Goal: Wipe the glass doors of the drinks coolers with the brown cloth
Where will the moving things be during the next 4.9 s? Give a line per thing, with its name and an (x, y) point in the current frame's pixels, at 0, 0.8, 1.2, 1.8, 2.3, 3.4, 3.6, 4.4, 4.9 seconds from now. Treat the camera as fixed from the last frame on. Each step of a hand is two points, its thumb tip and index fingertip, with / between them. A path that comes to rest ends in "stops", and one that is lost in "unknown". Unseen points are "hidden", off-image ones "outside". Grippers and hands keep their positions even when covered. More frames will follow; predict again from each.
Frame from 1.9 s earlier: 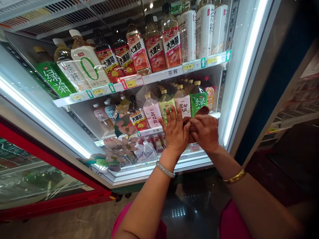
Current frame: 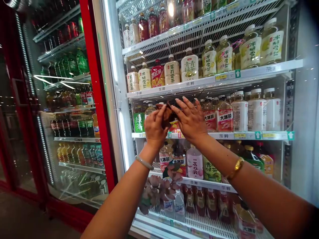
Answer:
brown cloth: (168, 114) (173, 117) (168, 110) (171, 112) (173, 99) (190, 110) (192, 111) (190, 144) (195, 152)
left hand: (166, 122)/(165, 107) (173, 124)/(174, 117) (170, 116)/(170, 109) (173, 117)/(172, 110) (175, 105)/(174, 98) (189, 115)/(189, 108) (191, 118)/(190, 110) (194, 150)/(197, 147) (198, 158)/(198, 152)
right hand: (178, 116)/(172, 107) (178, 114)/(178, 100) (179, 114)/(178, 101) (181, 113)/(179, 99) (191, 110)/(187, 98) (200, 108)/(201, 92) (200, 108)/(201, 93) (201, 108)/(200, 93) (202, 123)/(201, 108)

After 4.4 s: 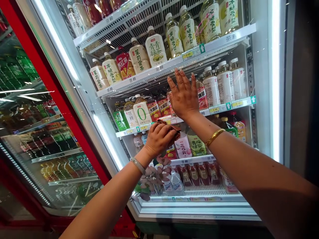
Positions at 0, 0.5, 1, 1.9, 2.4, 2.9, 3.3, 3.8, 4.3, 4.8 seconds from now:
brown cloth: (169, 130) (176, 136) (170, 141) (174, 149) (181, 157) (183, 161) (168, 157) (168, 157) (163, 153) (188, 147)
left hand: (174, 135)/(176, 131) (179, 141)/(178, 136) (174, 144)/(172, 139) (176, 154)/(174, 147) (183, 160)/(181, 154) (185, 163)/(184, 158) (176, 161)/(173, 156) (174, 161)/(170, 156) (166, 155)/(162, 151) (182, 165)/(190, 145)
right hand: (171, 94)/(167, 78) (175, 108)/(171, 93) (177, 116)/(173, 101) (184, 143)/(182, 132) (188, 155)/(186, 146) (188, 156)/(186, 147) (185, 157)/(186, 146) (185, 159)/(185, 148) (191, 161)/(188, 150) (191, 165)/(189, 157)

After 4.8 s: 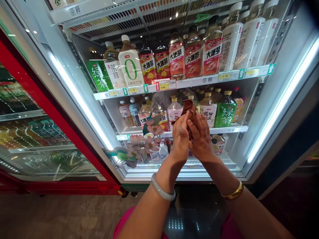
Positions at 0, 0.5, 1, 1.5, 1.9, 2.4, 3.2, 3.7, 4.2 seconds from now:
brown cloth: (188, 112) (213, 106) (225, 110) (235, 114) (232, 122) (232, 124) (227, 122) (227, 122) (242, 118)
left hand: (182, 129)/(190, 111) (191, 126)/(183, 106) (203, 129)/(191, 111) (212, 131)/(195, 111) (214, 132)/(198, 112) (216, 132)/(204, 115) (205, 128)/(201, 112) (211, 133)/(209, 116) (210, 136)/(210, 116)
right hand: (185, 134)/(189, 123) (206, 117)/(216, 102) (215, 119)/(226, 104) (227, 121)/(240, 105) (224, 126)/(230, 115) (226, 127)/(232, 116) (220, 124)/(226, 114) (222, 124)/(225, 114) (238, 120)/(243, 108)

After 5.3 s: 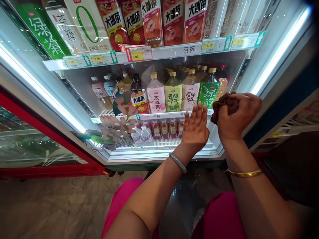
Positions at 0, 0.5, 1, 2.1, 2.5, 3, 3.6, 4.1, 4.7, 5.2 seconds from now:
brown cloth: (226, 106) (229, 111) (228, 112) (222, 120) (220, 124) (210, 130) (213, 128) (202, 132) (188, 130) (170, 135)
left hand: (204, 127)/(205, 107) (201, 128)/(203, 107) (204, 125)/(206, 106) (203, 133)/(204, 116) (202, 135)/(203, 119) (200, 137)/(202, 122) (195, 138)/(197, 124) (188, 139)/(190, 125) (174, 138)/(175, 123) (163, 136)/(163, 122)
right hand: (223, 107)/(229, 98) (227, 109)/(231, 102) (226, 111)/(229, 106) (221, 119)/(223, 114) (218, 123)/(219, 119) (210, 130)/(209, 127) (211, 127)/(211, 123) (201, 131)/(200, 128) (187, 128)/(186, 125) (171, 134)/(169, 132)

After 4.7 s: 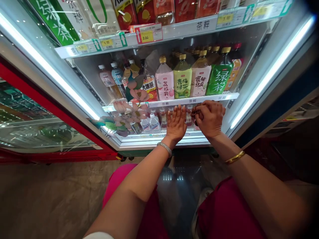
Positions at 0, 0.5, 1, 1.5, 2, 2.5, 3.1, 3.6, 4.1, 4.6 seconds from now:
brown cloth: (197, 115) (179, 120) (170, 121) (165, 113) (164, 104) (165, 90) (167, 90) (175, 85) (179, 82) (197, 79)
left hand: (183, 123)/(184, 109) (171, 122)/(171, 108) (165, 123)/(163, 110) (157, 118)/(155, 105) (157, 106)/(152, 90) (156, 99)/(150, 80) (159, 96)/(152, 75) (173, 98)/(166, 77) (177, 97)/(168, 77) (187, 97)/(183, 75)
right hand: (196, 113)/(195, 110) (180, 119)/(178, 117) (167, 121)/(166, 118) (159, 121)/(158, 120) (160, 108)/(159, 106) (163, 94)/(162, 89) (164, 97)/(162, 93) (173, 92)/(172, 86) (176, 90)/(176, 82) (195, 83)/(195, 75)

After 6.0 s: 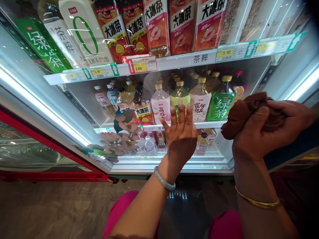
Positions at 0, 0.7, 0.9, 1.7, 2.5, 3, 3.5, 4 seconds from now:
brown cloth: (252, 116) (218, 120) (235, 105) (208, 128) (255, 112) (291, 74) outside outside
left hand: (192, 126)/(189, 108) (194, 127)/(191, 108) (193, 130)/(191, 109) (197, 136)/(196, 117) (214, 127)/(224, 106) (247, 110)/(270, 77) unknown
right hand: (257, 113)/(268, 101) (213, 129)/(229, 119) (218, 124)/(252, 101) (201, 137)/(206, 131) (238, 118)/(263, 99) (294, 84)/outside unknown

